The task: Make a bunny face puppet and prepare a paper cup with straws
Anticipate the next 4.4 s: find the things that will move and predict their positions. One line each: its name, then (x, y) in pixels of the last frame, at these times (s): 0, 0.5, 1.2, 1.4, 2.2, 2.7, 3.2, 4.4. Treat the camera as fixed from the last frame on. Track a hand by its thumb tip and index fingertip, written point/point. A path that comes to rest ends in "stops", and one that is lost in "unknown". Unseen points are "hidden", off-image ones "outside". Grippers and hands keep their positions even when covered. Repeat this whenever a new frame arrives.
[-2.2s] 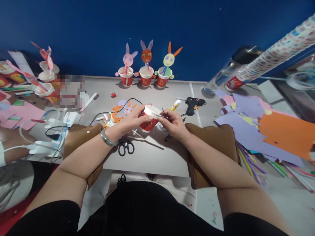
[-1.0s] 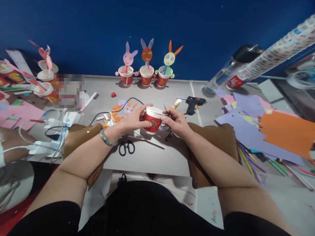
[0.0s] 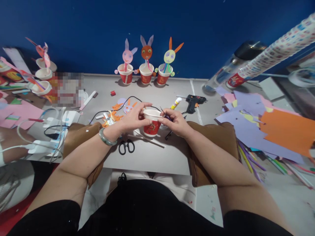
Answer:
red and white paper cup: (152, 122) (151, 122) (152, 122) (151, 122) (151, 123) (152, 122) (151, 122) (152, 115)
small purple-handled snips: (165, 115) (165, 115) (165, 115) (165, 115) (165, 116) (165, 114) (166, 116) (175, 112)
left hand: (152, 123)/(152, 106) (152, 121)/(152, 106) (150, 126)/(153, 105) (149, 125)/(153, 106) (150, 124)/(153, 105) (150, 126)/(153, 104) (150, 122)/(152, 103) (151, 118)/(149, 98)
right hand: (157, 119)/(162, 120) (157, 119)/(162, 121) (158, 119)/(163, 121) (157, 119)/(163, 121) (157, 119)/(162, 121) (157, 118)/(163, 120) (156, 120)/(162, 121) (164, 112)/(166, 104)

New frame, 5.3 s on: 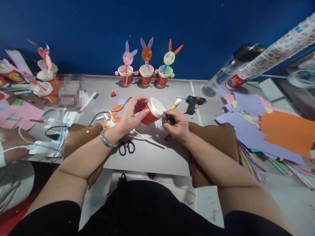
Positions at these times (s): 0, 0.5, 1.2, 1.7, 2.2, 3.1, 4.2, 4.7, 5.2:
red and white paper cup: (152, 111) (150, 113) (154, 117) (154, 117) (154, 118) (153, 115) (148, 114) (147, 115) (146, 117)
small purple-handled snips: (169, 119) (166, 122) (175, 118) (169, 122) (172, 120) (163, 121) (160, 119) (159, 120) (157, 121)
left hand: (150, 110)/(148, 100) (154, 118)/(154, 106) (156, 121)/(156, 111) (157, 129)/(156, 112) (156, 128)/(154, 112) (152, 125)/(155, 114) (148, 115)/(145, 116) (146, 116)/(145, 116) unknown
right hand: (163, 121)/(162, 119) (161, 123)/(158, 119) (164, 117)/(163, 115) (160, 123)/(161, 120) (162, 120)/(163, 116) (155, 124)/(161, 122) (155, 120)/(156, 121) (154, 121)/(156, 122) (153, 122)/(155, 123)

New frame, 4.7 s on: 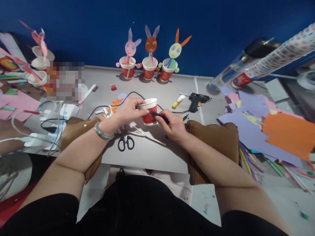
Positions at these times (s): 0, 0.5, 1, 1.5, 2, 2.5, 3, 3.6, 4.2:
red and white paper cup: (149, 111) (148, 113) (146, 116) (146, 117) (146, 117) (148, 114) (149, 112) (146, 114) (145, 116)

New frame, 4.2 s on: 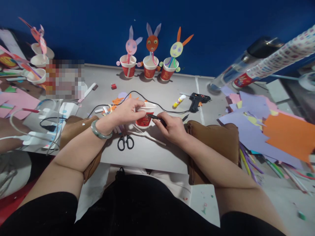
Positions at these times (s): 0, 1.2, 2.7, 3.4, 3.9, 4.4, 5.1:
red and white paper cup: (145, 115) (144, 117) (148, 103) (150, 102) (150, 104) stops
small purple-handled snips: (158, 119) (158, 118) (160, 116) (163, 115) (163, 115) (162, 115) (160, 114)
left hand: (143, 112)/(140, 115) (143, 114)/(139, 116) (150, 113)/(148, 116) (152, 109)/(149, 112) (152, 108)/(147, 112) stops
right hand: (154, 120)/(155, 119) (154, 119)/(156, 119) (157, 117)/(158, 118) stops

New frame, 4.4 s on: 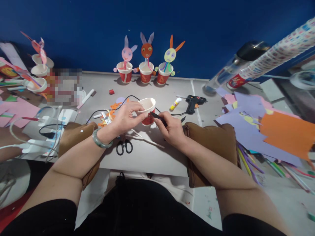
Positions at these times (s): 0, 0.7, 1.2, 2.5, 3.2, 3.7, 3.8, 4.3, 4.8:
left hand: (148, 113)/(144, 117) (146, 113)/(144, 118) (145, 116)/(145, 120) (144, 116)/(146, 119) (146, 115)/(147, 113) (150, 119)/(144, 94) (151, 118)/(147, 99) (153, 121)/(142, 98) (151, 120)/(145, 101)

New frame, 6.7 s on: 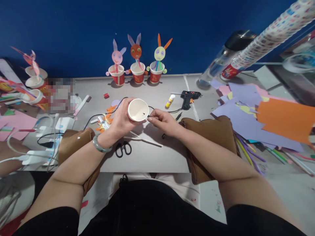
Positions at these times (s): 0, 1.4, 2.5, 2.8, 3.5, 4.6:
red and white paper cup: (138, 111) (132, 109) (146, 123) (145, 119) (149, 112) (143, 99)
small purple-handled snips: (153, 117) (157, 115) (158, 115) (160, 114) (170, 106) (153, 125)
left hand: (148, 121)/(137, 102) (142, 110)/(133, 98) (145, 114)/(148, 115) (144, 113)/(144, 113) (145, 113)/(146, 114) (141, 108)/(139, 107)
right hand: (147, 118)/(152, 120) (148, 118)/(156, 117) (145, 122)/(157, 119) (146, 120)/(160, 117) (156, 110)/(167, 108) (151, 117)/(149, 127)

